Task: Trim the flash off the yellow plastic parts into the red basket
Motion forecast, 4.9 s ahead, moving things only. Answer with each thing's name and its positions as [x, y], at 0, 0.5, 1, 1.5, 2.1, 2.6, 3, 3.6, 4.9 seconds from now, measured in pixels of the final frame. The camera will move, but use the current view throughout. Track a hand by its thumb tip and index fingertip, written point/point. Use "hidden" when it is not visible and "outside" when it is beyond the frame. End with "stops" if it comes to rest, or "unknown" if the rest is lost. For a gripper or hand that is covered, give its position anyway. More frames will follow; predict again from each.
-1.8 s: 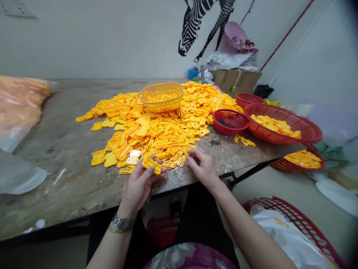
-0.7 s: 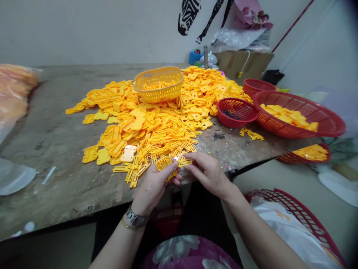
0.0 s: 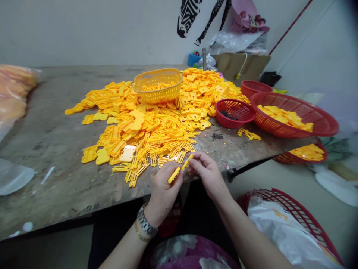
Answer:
yellow ribbed plastic base plate: [174, 176] [174, 175] [164, 170] [163, 168] [164, 168] [164, 168] [164, 167] [164, 164] [172, 169]
yellow slotted plastic strip: [188, 161] [191, 158] [201, 156] [221, 143] [229, 138] [226, 138] [224, 139] [221, 139] [188, 169]
left hand: [183, 173]/[186, 171] [182, 174]/[187, 168] [178, 167]/[177, 165] [177, 165]/[175, 162] [179, 165]/[176, 163] [178, 165]/[175, 162] [178, 165]/[176, 161] [175, 162]/[172, 153] [173, 174]/[171, 153]
right hand: [190, 160]/[189, 160] [189, 162]/[185, 156] [202, 157]/[194, 149] [222, 147]/[220, 141] [233, 139]/[230, 139] [230, 140]/[227, 139] [228, 141]/[224, 139] [226, 142]/[221, 139] [196, 176]/[190, 170]

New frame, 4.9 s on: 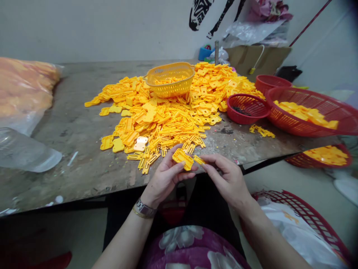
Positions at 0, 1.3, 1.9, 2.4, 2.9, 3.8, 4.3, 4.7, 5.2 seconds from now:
yellow ribbed plastic base plate: [183, 158] [187, 162] [185, 161] [183, 162] [182, 163] [179, 164] [168, 157] stops
yellow slotted plastic strip: [199, 160] [192, 164] [190, 164] [188, 166] [187, 169] [185, 170] [173, 163] stops
left hand: [185, 162]/[182, 144] [190, 168]/[188, 148] [189, 168]/[186, 148] [187, 165]/[184, 151] [185, 164]/[184, 152] [184, 167]/[180, 151] [173, 159]/[173, 152] [174, 156]/[172, 147] [175, 157]/[170, 146]
right hand: [206, 166]/[200, 160] [200, 172]/[193, 166] [196, 171]/[191, 168] [193, 173]/[189, 169] [191, 177]/[191, 161] [186, 180]/[186, 163] [203, 162]/[197, 156] [213, 134]/[208, 130] [209, 122]/[205, 121]

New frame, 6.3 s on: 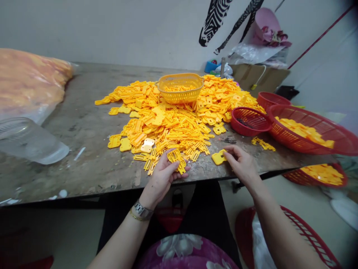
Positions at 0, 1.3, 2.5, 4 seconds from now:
left hand: [182, 162]/[177, 150] [183, 162]/[180, 152] [187, 164]/[182, 158] [186, 163]/[182, 156]
right hand: [226, 153]/[224, 150] [252, 143]/[249, 142] [252, 145]/[246, 142] [252, 148]/[249, 149]

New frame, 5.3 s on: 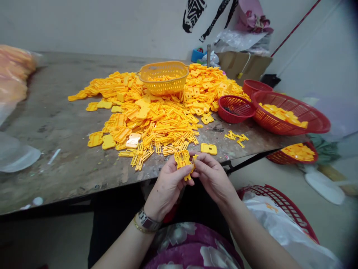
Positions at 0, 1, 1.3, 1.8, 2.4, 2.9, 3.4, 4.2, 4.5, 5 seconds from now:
yellow ribbed plastic base plate: [183, 161] [179, 167] [178, 167] [182, 170] stops
yellow slotted plastic strip: [186, 175] [181, 180] [180, 181] [181, 183] hidden hidden hidden hidden hidden hidden
small yellow plastic lever: [195, 158] [190, 168] [192, 166] [191, 165] [189, 165] stops
left hand: [193, 166]/[192, 158] [189, 173]/[184, 157] [187, 171]/[187, 166] [187, 173]/[190, 165] [189, 175]/[190, 165] [191, 176]/[193, 168] [190, 174]/[193, 170] [190, 174]/[192, 167] [191, 174]/[193, 167] [191, 174]/[193, 171]

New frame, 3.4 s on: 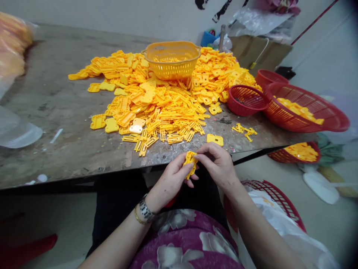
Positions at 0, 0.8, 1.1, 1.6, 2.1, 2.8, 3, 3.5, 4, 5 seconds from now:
right hand: [198, 155]/[199, 158] [202, 153]/[201, 156] [201, 153]/[201, 158] [199, 154]/[199, 159] [199, 154]/[197, 150] [199, 156]/[197, 159] [198, 154]/[196, 157] [195, 154]/[194, 158] [201, 149]/[194, 149] [196, 152]/[195, 154]

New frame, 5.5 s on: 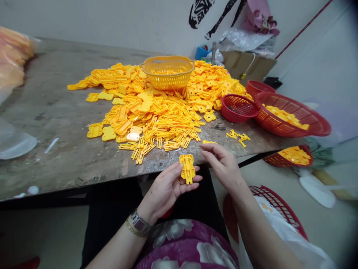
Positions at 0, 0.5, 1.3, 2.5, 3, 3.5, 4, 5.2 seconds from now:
yellow slotted plastic strip: [189, 176] [186, 175] [187, 176] [189, 181] [190, 183] [190, 183] [190, 184] hidden
yellow plastic cover plate with hole: [209, 143] [210, 144] [216, 149] [194, 169] [192, 170] stops
left hand: [183, 166]/[192, 163] [183, 165]/[189, 163] [184, 167]/[189, 164] [185, 168]/[192, 163] [187, 169]/[194, 164] [187, 170]/[194, 166] [190, 171]/[195, 167] [192, 176]/[196, 170]
right hand: [204, 151]/[199, 147] [209, 148]/[210, 144] [212, 144]/[214, 144] [199, 160]/[197, 161] [197, 162]/[194, 162] [197, 162]/[193, 162] [196, 162]/[193, 163] [194, 166]/[191, 165]

